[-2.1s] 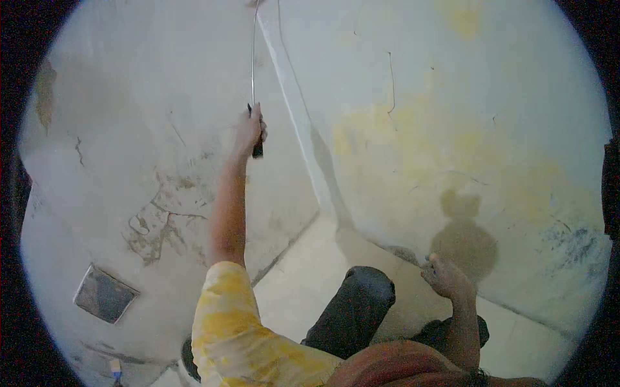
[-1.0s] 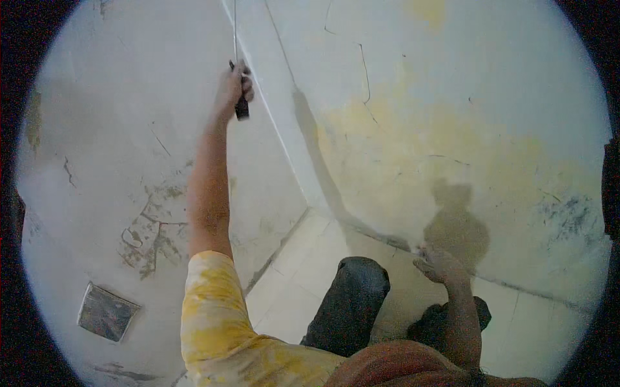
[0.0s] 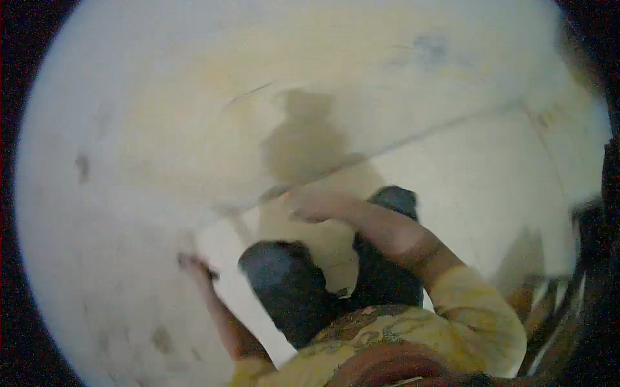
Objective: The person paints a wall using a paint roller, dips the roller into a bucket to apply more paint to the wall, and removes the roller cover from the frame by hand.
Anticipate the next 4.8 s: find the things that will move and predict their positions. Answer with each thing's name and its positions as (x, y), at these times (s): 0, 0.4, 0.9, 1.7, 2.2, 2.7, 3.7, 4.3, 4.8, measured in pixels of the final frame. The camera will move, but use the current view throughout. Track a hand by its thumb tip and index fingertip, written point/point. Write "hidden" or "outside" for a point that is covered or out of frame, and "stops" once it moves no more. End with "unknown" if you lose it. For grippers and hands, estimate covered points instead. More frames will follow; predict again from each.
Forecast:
long-handled paint roller with black grip: (192, 261) (228, 217) (197, 191) (148, 205) (298, 76) (329, 107) (335, 117) (317, 123) (314, 135)
left hand: (189, 235)/(201, 242) (268, 206)/(272, 217) (278, 208)/(280, 219) (196, 254)/(204, 258) (228, 157)/(224, 158) (290, 153)/(283, 148) (245, 195)/(251, 191) (229, 181)/(245, 188) (224, 213)/(245, 211)
right hand: (293, 217)/(285, 207) (304, 207)/(302, 201) (306, 210)/(300, 201) (304, 200)/(299, 184) (293, 140)/(285, 115) (330, 92)/(335, 80) (343, 89)/(345, 82) (329, 97)/(329, 85) (323, 101)/(322, 94)

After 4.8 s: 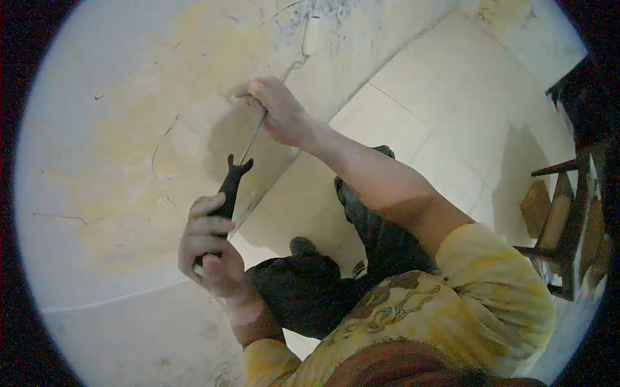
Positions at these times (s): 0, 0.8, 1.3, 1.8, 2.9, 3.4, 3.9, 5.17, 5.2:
long-handled paint roller with black grip: (250, 145) (255, 145) (256, 157) (249, 159) (229, 155) (239, 140) (230, 131) (205, 123) (206, 120)
left hand: (203, 253)/(223, 240) (210, 244)/(231, 234) (210, 215)/(225, 214) (207, 216)/(212, 207) (163, 207)/(183, 195) (147, 220)/(174, 195) (155, 220)/(172, 204) (144, 217)/(157, 201) (144, 214)/(158, 198)
right hand: (249, 106)/(245, 101) (257, 99)/(252, 95) (268, 132)/(253, 127) (258, 134)/(248, 127) (251, 128)/(245, 118) (272, 105)/(263, 97) (258, 91)/(274, 63) (230, 108)/(234, 88) (231, 106)/(235, 85)

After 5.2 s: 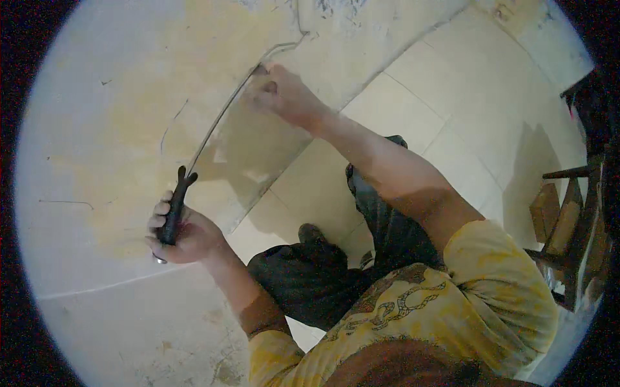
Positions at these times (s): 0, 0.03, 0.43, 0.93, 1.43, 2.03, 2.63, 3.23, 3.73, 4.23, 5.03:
long-handled paint roller with black grip: (219, 118) (221, 115) (263, 142) (262, 144) (275, 150) (280, 167) (254, 142) (248, 136) (248, 157) (237, 160) (252, 157)
left hand: (145, 238)/(160, 219) (146, 236)/(161, 216) (196, 258)/(205, 225) (198, 277)/(206, 248) (205, 259)/(214, 232) (237, 210)/(243, 200) (272, 128)/(267, 125) (264, 132)/(260, 128) (234, 132)/(234, 132) (205, 139)/(208, 138) (214, 136)/(218, 137)
right hand: (251, 98)/(256, 72) (253, 96)/(257, 68) (287, 86)/(299, 62) (292, 92)/(301, 62) (297, 91)/(297, 82) (285, 124)/(286, 125) (271, 117)/(256, 122) (273, 113)/(266, 122) (268, 136)/(260, 147) (278, 87)/(263, 78) (257, 129)/(245, 114)

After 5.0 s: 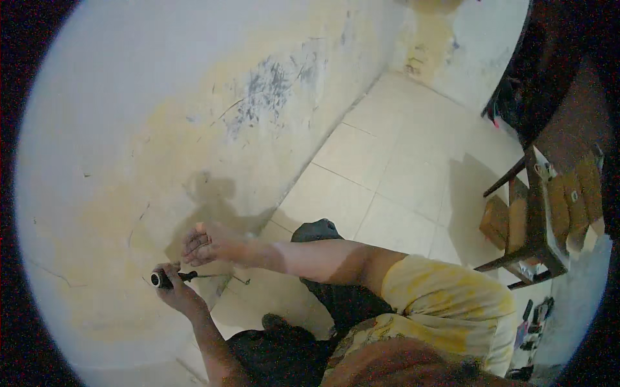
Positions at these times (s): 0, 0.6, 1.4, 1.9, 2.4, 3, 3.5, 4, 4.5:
left hand: (168, 261)/(172, 262) (172, 265)/(173, 265) (175, 261)/(176, 264) (177, 261)/(176, 263) (177, 263)/(174, 261) (182, 261)/(178, 260) stops
right hand: (198, 255)/(187, 244) (202, 248)/(191, 238) (202, 251)/(191, 240) (203, 250)/(194, 241) (201, 227)/(208, 239) (201, 227)/(202, 240) (202, 228)/(202, 242) (204, 231)/(201, 240) (205, 227)/(201, 236)

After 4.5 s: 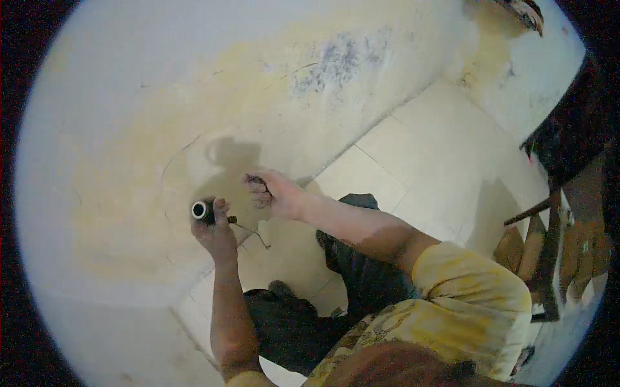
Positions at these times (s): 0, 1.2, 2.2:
left hand: (216, 197)/(212, 197) (229, 194)/(225, 198) (228, 195)/(224, 200)

